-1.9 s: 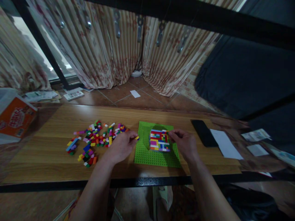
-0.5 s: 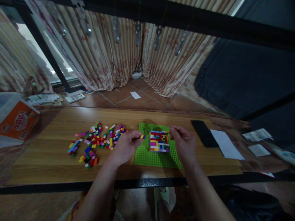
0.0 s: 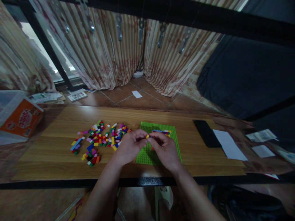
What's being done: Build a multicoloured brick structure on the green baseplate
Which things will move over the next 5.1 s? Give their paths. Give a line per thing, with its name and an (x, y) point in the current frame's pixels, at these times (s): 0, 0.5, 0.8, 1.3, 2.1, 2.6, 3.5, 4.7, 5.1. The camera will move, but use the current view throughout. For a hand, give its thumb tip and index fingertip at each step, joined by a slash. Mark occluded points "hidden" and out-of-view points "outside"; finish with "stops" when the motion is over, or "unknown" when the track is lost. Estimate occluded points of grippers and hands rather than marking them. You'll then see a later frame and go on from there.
small yellow brick: (147, 137) (148, 138) (147, 137) (147, 137) (146, 137) (146, 138) (153, 138) (171, 136) (171, 136)
small dark blue brick: (149, 137) (150, 137) (171, 130) (172, 133) (172, 133) hidden hidden hidden hidden
left hand: (148, 142)/(150, 140) (149, 142)/(149, 141) (147, 141)/(147, 142) (148, 141)/(148, 142) (146, 141)/(147, 141) (146, 140)/(147, 141) (153, 141)/(154, 135) (157, 149)/(157, 132) (157, 149)/(157, 132)
right hand: (149, 139)/(147, 137) (150, 140)/(148, 140) (171, 130)/(171, 130) (172, 134)/(172, 134) (173, 129)/(172, 134) (170, 129)/(169, 134) (162, 137)/(160, 135) (171, 136)/(171, 137) (169, 138)/(171, 136)

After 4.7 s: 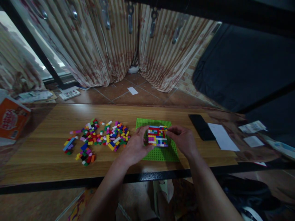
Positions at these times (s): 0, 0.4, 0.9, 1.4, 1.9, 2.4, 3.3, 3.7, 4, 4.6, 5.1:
small green brick: hidden hidden hidden hidden hidden hidden hidden (122, 147) (123, 145) (165, 120) (166, 124)
left hand: (153, 145)/(152, 128) (152, 145)/(152, 128) (152, 145)/(152, 127) (152, 146)/(152, 128) (152, 146)/(152, 128) (155, 148)/(152, 129) (130, 132)/(131, 125) (103, 121)/(101, 119) (103, 122)/(101, 119) (128, 128)/(128, 126) (149, 136)/(149, 130)
right hand: (166, 132)/(167, 132) (165, 134)/(167, 132) (165, 128)/(165, 131) (165, 129)/(166, 129) (165, 129)/(166, 129) (173, 123)/(166, 131) (164, 122)/(161, 122) (124, 149)/(121, 147) (123, 147)/(121, 147) (167, 121)/(165, 121) (168, 126)/(165, 126)

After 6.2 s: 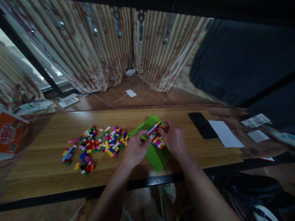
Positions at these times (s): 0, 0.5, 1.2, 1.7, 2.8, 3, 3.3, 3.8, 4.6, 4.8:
small red brick: hidden hidden hidden hidden hidden hidden hidden hidden (121, 144) (144, 130)
left hand: (151, 139)/(151, 134) (151, 139)/(151, 134) (151, 139)/(152, 135) (151, 140)/(152, 136) (150, 140)/(151, 135) (147, 138)/(147, 132) (123, 126)/(122, 123) (107, 125)/(105, 123) (111, 129)/(110, 125) (119, 129)/(119, 126)
right hand: (161, 128)/(161, 123) (162, 128)/(159, 127) (161, 127)/(160, 125) (161, 126)/(161, 125) (165, 121)/(164, 127) (170, 118)/(167, 124) (151, 132)/(148, 134) (127, 150)/(122, 150) (125, 145)/(121, 145) (148, 133)/(143, 131)

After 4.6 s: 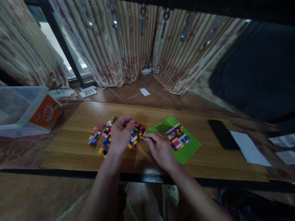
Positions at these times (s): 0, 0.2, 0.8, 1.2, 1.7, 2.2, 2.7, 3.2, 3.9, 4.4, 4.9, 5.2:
small red brick: (144, 138) (166, 127) (180, 128) (178, 128) hidden hidden hidden hidden hidden hidden hidden hidden
left hand: (136, 121)/(133, 118) (143, 123)/(142, 121) (152, 127)/(151, 124) (152, 128)/(152, 126) (153, 128)/(153, 126) (155, 129)/(154, 128) (155, 130)/(156, 130) (152, 129)/(152, 127) (149, 128)/(149, 126) (135, 122)/(135, 120) stops
right hand: (147, 139)/(143, 138) (171, 131)/(165, 129) (183, 130)/(179, 130) (180, 128)/(178, 128) (185, 124)/(184, 124) (181, 124)/(175, 125) (180, 124)/(175, 125) (181, 121)/(175, 128) (175, 124)/(174, 131) (178, 125)/(176, 131) (141, 142)/(138, 139) (139, 140)/(137, 137)

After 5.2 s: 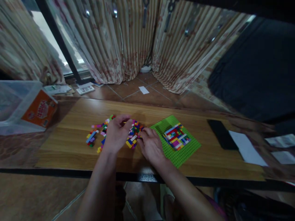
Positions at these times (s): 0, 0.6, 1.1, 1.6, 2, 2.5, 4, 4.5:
left hand: (133, 121)/(132, 118) (135, 122)/(135, 120) (140, 124)/(140, 122) (155, 132)/(157, 131) (154, 132)/(156, 130) (153, 132)/(155, 132) (156, 137)/(159, 136) (158, 139)/(161, 137)
right hand: (138, 139)/(136, 137) (137, 139)/(135, 137) (171, 124)/(169, 123) (182, 130)/(178, 128) (179, 131)/(176, 130) (178, 129)/(180, 128) (178, 125)/(175, 124) (176, 125)/(175, 124)

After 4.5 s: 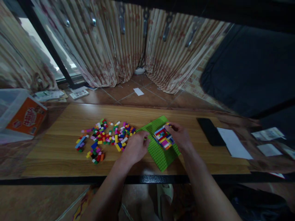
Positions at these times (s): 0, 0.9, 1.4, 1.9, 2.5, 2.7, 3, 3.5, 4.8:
left hand: (147, 140)/(151, 139) (151, 141)/(153, 133) (110, 120)/(111, 116) (109, 121)/(109, 118) (140, 128)/(141, 126) (149, 134)/(150, 131) (154, 138)/(155, 132) (156, 139)/(158, 136) (155, 141)/(157, 139)
right hand: (164, 125)/(164, 125) (165, 129)/(165, 129) (128, 153)/(123, 152) (123, 150)/(121, 152) (176, 130)/(173, 130) (175, 132)/(171, 133) (173, 131)/(169, 130) (172, 131)/(170, 133) (170, 131)/(170, 126)

